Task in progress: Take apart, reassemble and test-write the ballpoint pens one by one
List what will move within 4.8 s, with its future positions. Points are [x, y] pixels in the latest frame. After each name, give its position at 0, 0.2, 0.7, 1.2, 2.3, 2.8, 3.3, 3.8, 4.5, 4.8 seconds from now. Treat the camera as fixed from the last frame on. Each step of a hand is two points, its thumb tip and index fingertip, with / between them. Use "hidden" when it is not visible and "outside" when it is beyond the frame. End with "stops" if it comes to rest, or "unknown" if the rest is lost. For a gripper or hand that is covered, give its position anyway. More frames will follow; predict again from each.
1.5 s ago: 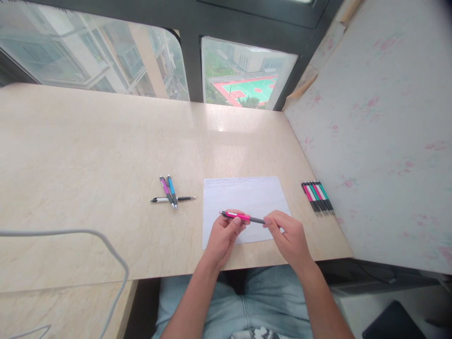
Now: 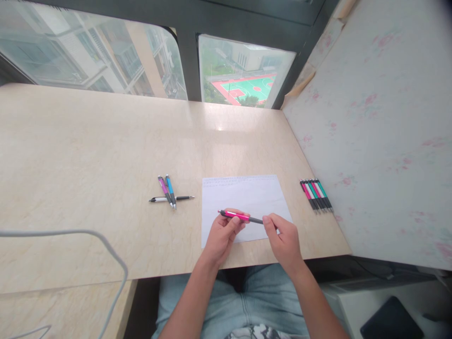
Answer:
pink ballpoint pen with black grip: [244, 218] [241, 218] [253, 234] [292, 214] [290, 221] [289, 222] [288, 223] [290, 224] [262, 185] [253, 182]
left hand: [240, 217]/[241, 214] [239, 216]/[242, 213] [259, 234]/[257, 230] [248, 233]/[253, 227] [228, 217]/[230, 212] stops
right hand: [264, 219]/[270, 236] [259, 224]/[262, 242] [257, 221]/[249, 220] [308, 202]/[298, 210] [307, 208]/[304, 220] [304, 207]/[302, 220] [305, 208]/[302, 220] [290, 210]/[290, 199] [248, 182]/[248, 184] [238, 179]/[239, 181]

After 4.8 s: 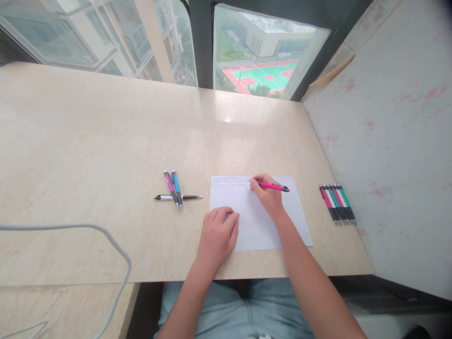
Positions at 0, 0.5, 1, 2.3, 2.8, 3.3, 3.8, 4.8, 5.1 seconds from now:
pink ballpoint pen with black grip: [268, 186] [267, 186] [266, 186] [266, 185] [265, 185] [266, 185] [268, 185] [280, 212] [290, 231]
right hand: [252, 181]/[252, 182] [251, 183]/[251, 189] [252, 183]/[251, 189] [251, 183]/[251, 188] [251, 184]/[252, 190] [252, 184]/[253, 189] [254, 183]/[254, 188] [274, 202]/[273, 187] [280, 218]/[280, 198]

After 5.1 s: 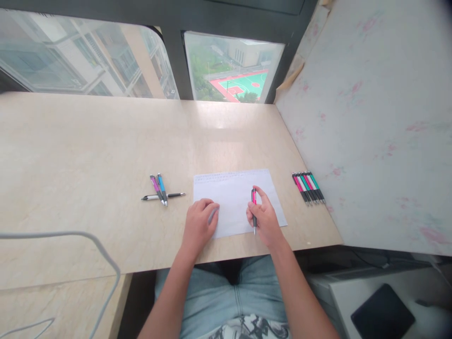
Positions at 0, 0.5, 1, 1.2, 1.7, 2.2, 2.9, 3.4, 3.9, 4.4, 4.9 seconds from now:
pink ballpoint pen with black grip: [254, 209] [258, 213] [261, 207] [261, 205] [267, 197] [302, 186] [296, 188] stops
left hand: [216, 212]/[220, 208] [216, 212]/[220, 209] [216, 212]/[219, 208] [216, 212]/[219, 208] [216, 212]/[220, 208] [217, 211]/[219, 206] [216, 211]/[218, 207] [216, 211]/[218, 207] [216, 212]/[219, 208] [194, 208]/[198, 204] [171, 200]/[160, 203]
right hand: [249, 201]/[253, 186] [253, 208]/[258, 189] [259, 204]/[258, 194] [261, 200]/[256, 194] [268, 195]/[263, 196] [299, 188]/[298, 189] [296, 192]/[297, 196] [297, 190]/[299, 193] [261, 201]/[261, 206] [247, 206]/[247, 209] [248, 205]/[247, 209]

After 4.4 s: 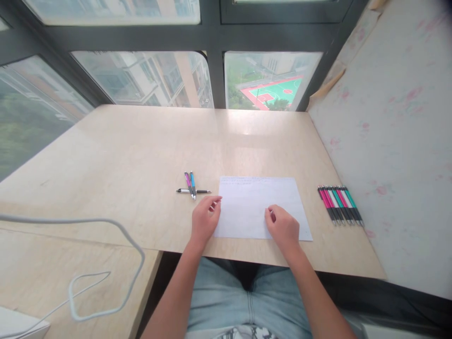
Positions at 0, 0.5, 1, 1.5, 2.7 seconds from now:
blue ballpoint pen with black grip: [193, 184] [193, 184] [195, 180] [208, 181] [251, 205]
left hand: [219, 204]/[222, 201] [200, 194]/[192, 195] [197, 192]/[192, 194] [210, 194]/[209, 196] [254, 206]/[254, 204]
right hand: [269, 211]/[269, 215] [270, 210]/[268, 214] [270, 209]/[269, 213] [270, 209]/[268, 212] [269, 202]/[266, 218]

